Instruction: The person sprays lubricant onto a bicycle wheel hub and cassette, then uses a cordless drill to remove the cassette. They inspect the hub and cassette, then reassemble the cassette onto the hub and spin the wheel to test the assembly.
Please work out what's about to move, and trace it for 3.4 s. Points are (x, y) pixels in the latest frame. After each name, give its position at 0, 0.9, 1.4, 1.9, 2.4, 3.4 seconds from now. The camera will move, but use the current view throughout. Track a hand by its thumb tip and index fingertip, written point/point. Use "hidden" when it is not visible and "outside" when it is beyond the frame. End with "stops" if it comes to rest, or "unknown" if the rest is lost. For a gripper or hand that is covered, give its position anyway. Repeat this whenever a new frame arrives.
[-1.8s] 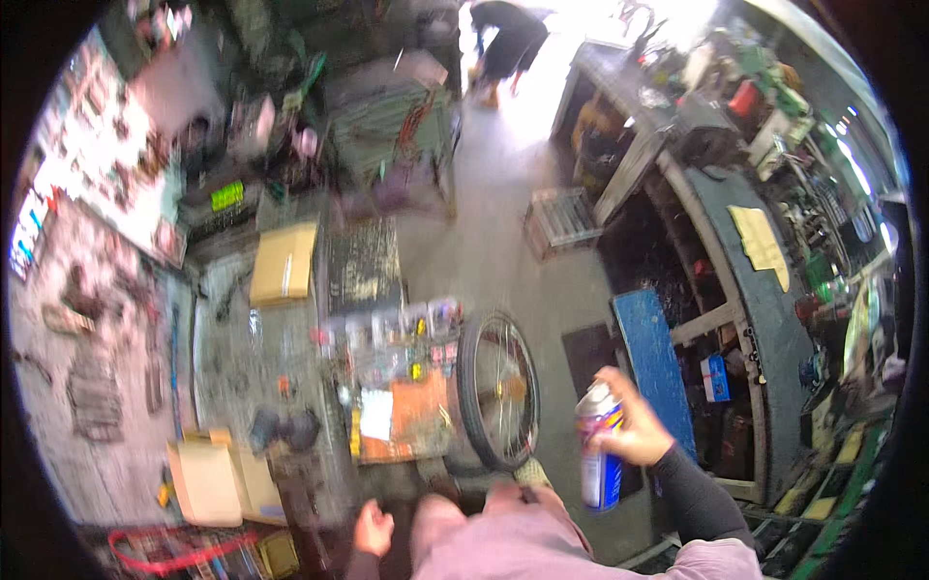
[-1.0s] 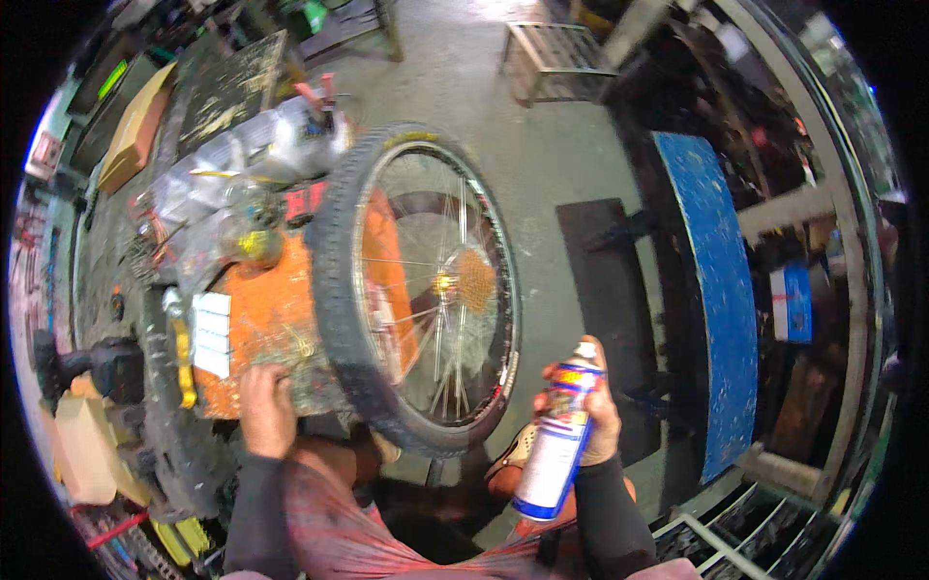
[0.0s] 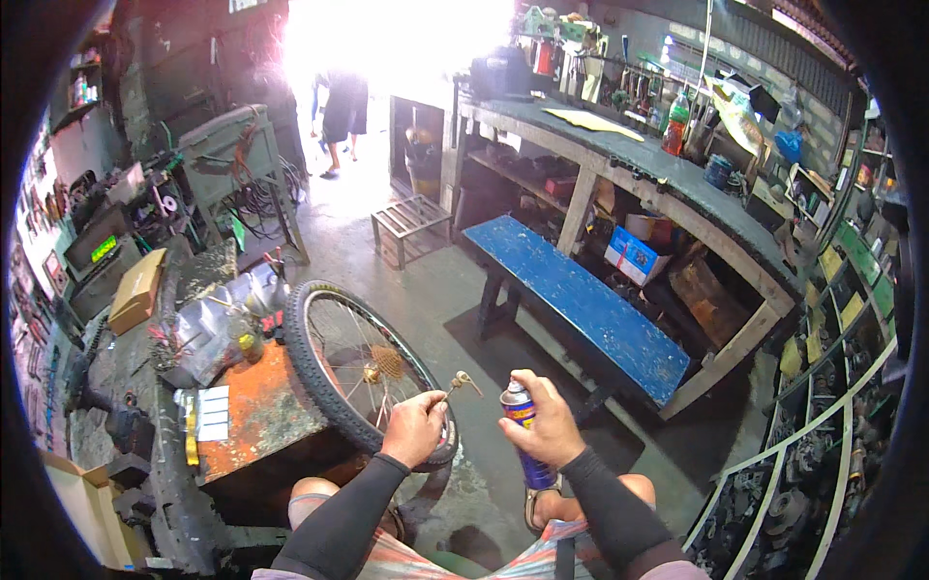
blue lubricant spray can: (528, 435) (510, 422) (516, 435) stops
metal quick-release skewer: (440, 397) (467, 398) stops
left hand: (443, 407)/(442, 398) (465, 406)/(467, 396) (468, 406)/(469, 395) (466, 407)/(468, 401) (468, 407)/(470, 400) (464, 403)/(467, 393)
right hand: (504, 420)/(515, 374) (498, 425)/(502, 385) stops

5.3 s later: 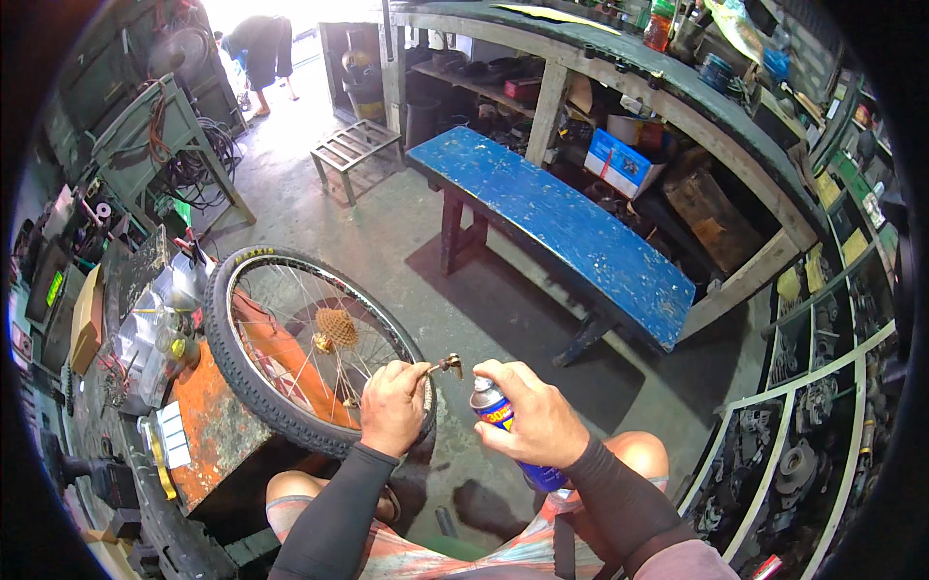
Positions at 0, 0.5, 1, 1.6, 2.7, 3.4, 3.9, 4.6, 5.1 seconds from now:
blue lubricant spray can: (512, 431) (502, 415) (577, 357) (503, 438) (497, 423) (505, 419) (519, 408) (512, 413) (504, 417)
metal quick-release skewer: (430, 368) (424, 365) (424, 357) (396, 367) (447, 413) (447, 407) (442, 401) (449, 413) (421, 409)
left hand: (423, 378)/(427, 366) (421, 377)/(422, 365) (424, 368)/(426, 355) (368, 341)/(369, 333) (448, 390)/(457, 384) (449, 392)/(461, 383) (432, 382)/(450, 374) (433, 389)/(450, 386) (406, 384)/(417, 387)
right hand: (481, 424)/(478, 369) (473, 411)/(474, 358) (535, 369)/(565, 305) (473, 432)/(468, 378) (469, 418)/(466, 365) (479, 414)/(476, 358) (490, 406)/(498, 346) (482, 411)/(486, 354) (472, 417)/(471, 359)

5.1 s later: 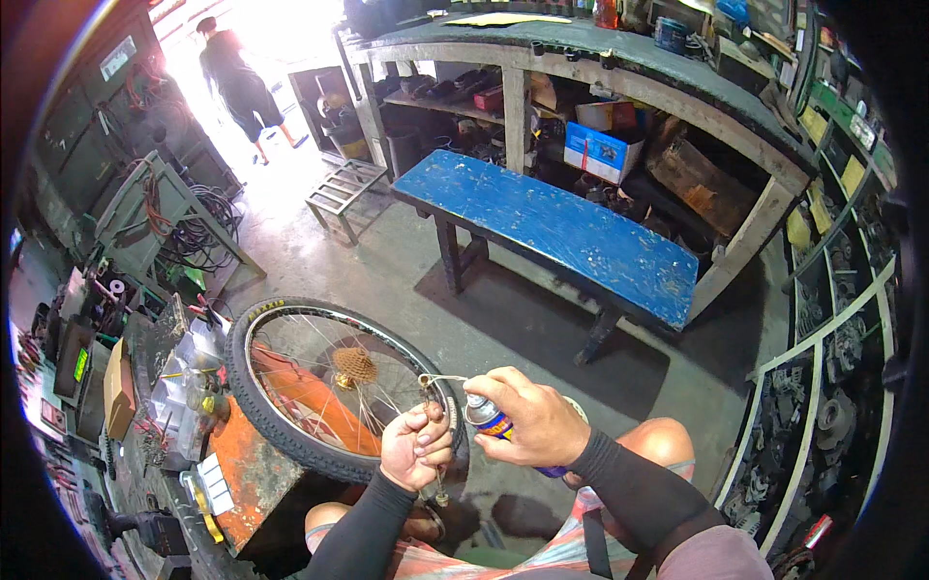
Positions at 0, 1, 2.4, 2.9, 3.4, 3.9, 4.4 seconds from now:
blue lubricant spray can: (511, 432) (511, 435) (539, 385) (521, 419) (469, 488) (181, 476) (194, 438)
metal quick-release skewer: (434, 435) (452, 425) (238, 463) (239, 455) (236, 471) stops
left hand: (420, 413)/(430, 415) (444, 410)/(456, 404) (239, 464)/(237, 457) (241, 456)/(227, 442) (466, 511)/(413, 463) (213, 462)/(177, 455) (205, 430)/(190, 436)
right hand: (482, 436)/(470, 382) (483, 441)/(468, 389) (559, 350)/(575, 286) (509, 408)/(517, 347) (482, 490)/(481, 395) (488, 442)/(525, 339) (482, 429)/(499, 346)

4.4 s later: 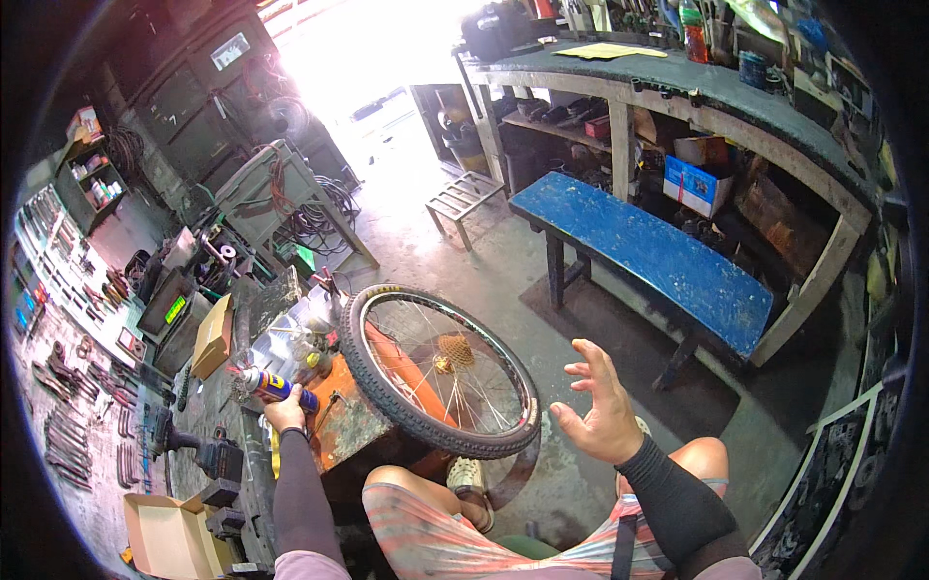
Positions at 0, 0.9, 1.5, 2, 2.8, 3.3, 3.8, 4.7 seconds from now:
bicycle wheel with cassette: (440, 370) (440, 370) (441, 364) (469, 347) (469, 375) (468, 323) (483, 311) (430, 390)
left hand: (292, 385)/(275, 388) (355, 389)/(317, 374) (386, 389)/(340, 362) (413, 361)/(381, 326) (447, 383)/(400, 333) (449, 382)/(398, 335) (466, 377)/(412, 327) (395, 386)/(351, 356)
right hand: (553, 411)/(579, 338) (565, 401)/(592, 327) (592, 384)/(628, 309) (600, 383)/(633, 312) (541, 388)/(549, 378) (525, 376)/(520, 367) (548, 350)/(543, 352) (523, 464)/(525, 455)

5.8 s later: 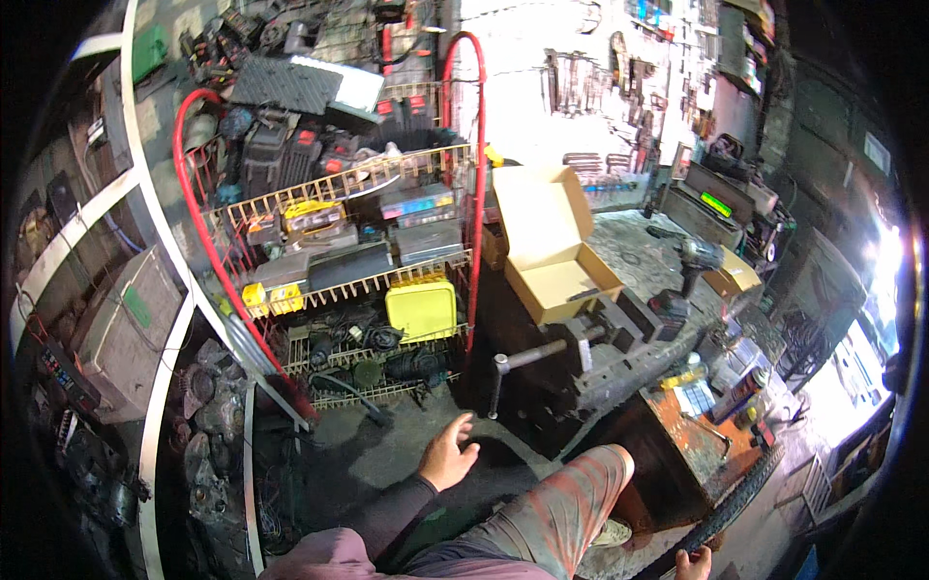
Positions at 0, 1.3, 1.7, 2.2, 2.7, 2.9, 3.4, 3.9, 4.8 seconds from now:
black and green cordless drill: (322, 349) (287, 361) (483, 431) (645, 574) outside (622, 579) outside outside outside
left hand: (478, 450)/(471, 419) (287, 363)/(275, 362) (431, 461)/(454, 443) (624, 569)/(636, 546) (685, 565)/(700, 553) (690, 562)/(706, 545) outside/(695, 561) outside/(712, 564) outside/(712, 542)
right hand: (680, 550)/(694, 547) (717, 566)/(752, 554) (557, 536)/(569, 507) outside/(666, 563) outside/(648, 575) outside/(652, 565) outside outside outside/(636, 579)

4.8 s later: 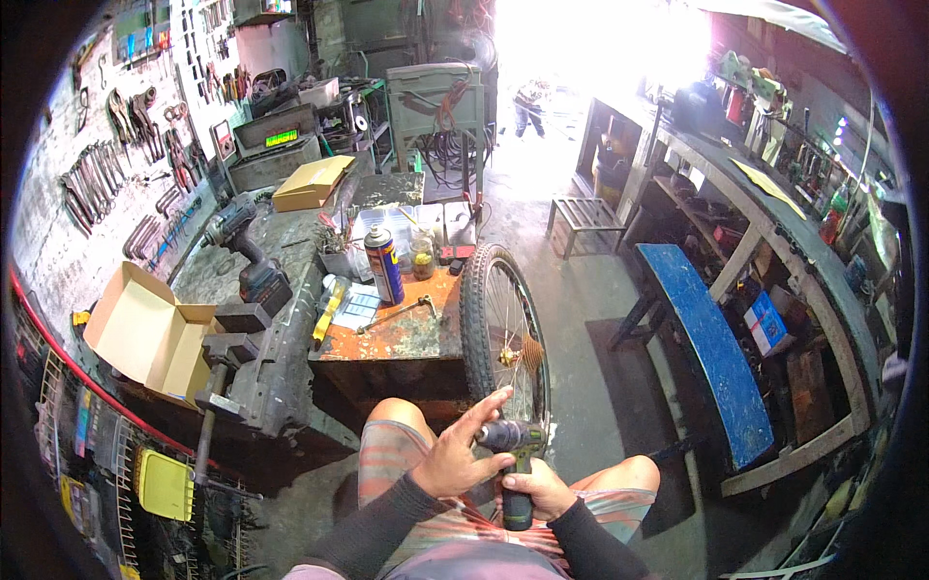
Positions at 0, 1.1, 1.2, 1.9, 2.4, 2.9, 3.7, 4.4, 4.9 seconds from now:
black and green cordless drill: (517, 451) (512, 496) (515, 457) (513, 460) (507, 515) (526, 462) (527, 483) (531, 502) (518, 512)
left hand: (509, 453)/(493, 392) (466, 530)/(495, 512) (474, 477)/(488, 432) (478, 472)/(485, 452) (460, 549)/(490, 537) (483, 443)/(493, 429) (512, 480)/(520, 430) (519, 498)/(527, 459) (521, 499)/(519, 497)
right hand: (500, 478)/(493, 469) (518, 502)/(519, 471) (506, 493)/(522, 476) (508, 493)/(529, 479) (523, 516)/(507, 493) (514, 492)/(517, 471) (537, 497)/(503, 491) (537, 512)/(503, 510) (526, 512)/(496, 521)

